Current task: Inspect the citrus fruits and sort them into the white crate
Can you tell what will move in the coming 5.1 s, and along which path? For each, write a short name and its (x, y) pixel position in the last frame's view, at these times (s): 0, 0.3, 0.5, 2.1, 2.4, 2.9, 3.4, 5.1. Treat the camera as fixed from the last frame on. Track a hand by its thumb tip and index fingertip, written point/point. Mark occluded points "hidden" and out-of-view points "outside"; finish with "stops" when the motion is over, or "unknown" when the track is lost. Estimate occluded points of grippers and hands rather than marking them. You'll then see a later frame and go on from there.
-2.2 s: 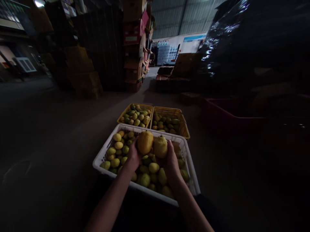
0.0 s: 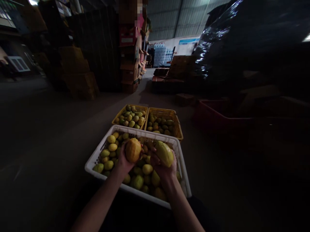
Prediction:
ridged orange-yellow citrus: (133, 150) (129, 150) (130, 150) (143, 153) (151, 149) (148, 150) (149, 150) (145, 154)
yellow-green citrus: (164, 154) (157, 154) hidden hidden (143, 142) (132, 146) (129, 148) (131, 150)
left hand: (128, 141)/(136, 140) (125, 141)/(132, 140) (126, 140)/(133, 139) (140, 145)/(143, 151) (142, 140)/(147, 142) (126, 136)/(133, 136) (126, 138)/(131, 137) (131, 142)/(131, 143)

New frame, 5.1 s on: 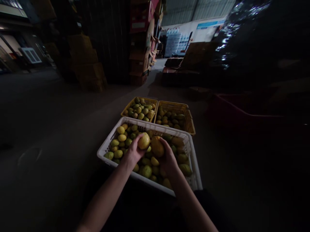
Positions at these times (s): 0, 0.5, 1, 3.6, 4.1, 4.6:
left hand: (143, 134)/(143, 134) (141, 134)/(147, 129) (136, 135)/(143, 133) (135, 137)/(140, 133) (131, 136)/(136, 134) (134, 132)/(137, 134)

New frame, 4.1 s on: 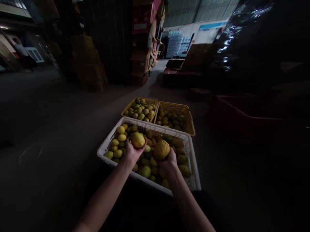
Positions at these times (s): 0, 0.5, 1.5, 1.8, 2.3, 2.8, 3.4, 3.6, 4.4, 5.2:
ridged orange-yellow citrus: (162, 150) (161, 151) (161, 151) (160, 151) (162, 151) (161, 152) (161, 149) (162, 147) (171, 146) (183, 152)
yellow-green citrus: (138, 140) (139, 140) (143, 140) (142, 142) (141, 141) (142, 140) (144, 138) (145, 138) (149, 140) (158, 144)
left hand: (131, 136)/(137, 133) (134, 132)/(137, 134) (136, 133)/(141, 133) (136, 135)/(142, 134) (134, 136)/(140, 134) (135, 134)/(140, 132) (141, 135)/(147, 132) (141, 134)/(148, 133) (146, 131)/(151, 125) (155, 138)/(160, 132)
right hand: (165, 146)/(162, 144) (162, 145)/(160, 142) (160, 147)/(159, 143) (161, 147)/(159, 144) (162, 147)/(159, 143) (163, 146)/(159, 143) (165, 143)/(159, 140) (167, 142)/(161, 139) (180, 135)/(174, 131) (195, 142)/(184, 138)

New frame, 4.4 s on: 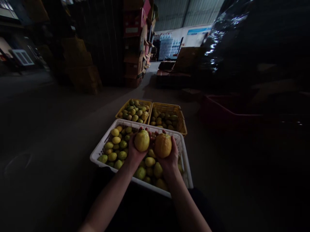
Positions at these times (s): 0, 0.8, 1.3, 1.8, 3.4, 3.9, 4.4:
ridged orange-yellow citrus: (163, 146) (171, 150) (169, 149) (163, 145) (170, 147) (180, 151) (175, 152)
yellow-green citrus: (141, 140) (151, 144) (149, 143) (143, 140) (138, 165) (141, 133) (143, 112)
left hand: (138, 132)/(143, 126) (148, 138)/(152, 133) (146, 136)/(151, 133) (139, 136)/(146, 130) (137, 158)/(140, 158) unknown
right hand: (170, 135)/(165, 131) (185, 141)/(175, 138) (182, 140)/(174, 139) (173, 137)/(165, 137) (179, 136)/(172, 134) (188, 138)/(180, 136) (181, 138)/(174, 138)

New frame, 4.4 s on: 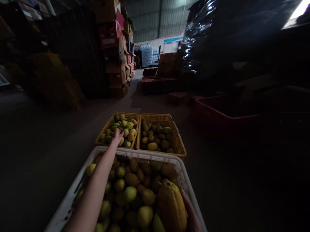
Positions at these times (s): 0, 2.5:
ridged orange-yellow citrus: (171, 206) (149, 142)
left hand: (125, 128)/(125, 128) outside/(109, 223)
right hand: (176, 189)/(166, 182) (155, 231)/(158, 221)

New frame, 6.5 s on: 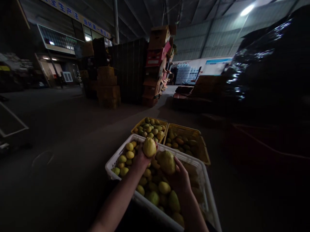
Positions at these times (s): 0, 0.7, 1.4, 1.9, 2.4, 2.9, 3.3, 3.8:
pale yellow pear-shaped citrus: (149, 148) (155, 151) hidden hidden (157, 153) (149, 153) (152, 155) (151, 154)
large green citrus: (167, 162) (178, 166) (177, 164) (172, 164) (177, 163) (175, 167) stops
left hand: (145, 139)/(148, 136) (152, 143)/(159, 139) unknown
right hand: (172, 160)/(172, 156) (184, 158)/(177, 156) (184, 160)/(177, 153) (179, 163)/(173, 157) (186, 162)/(175, 155) (179, 162)/(174, 156) stops

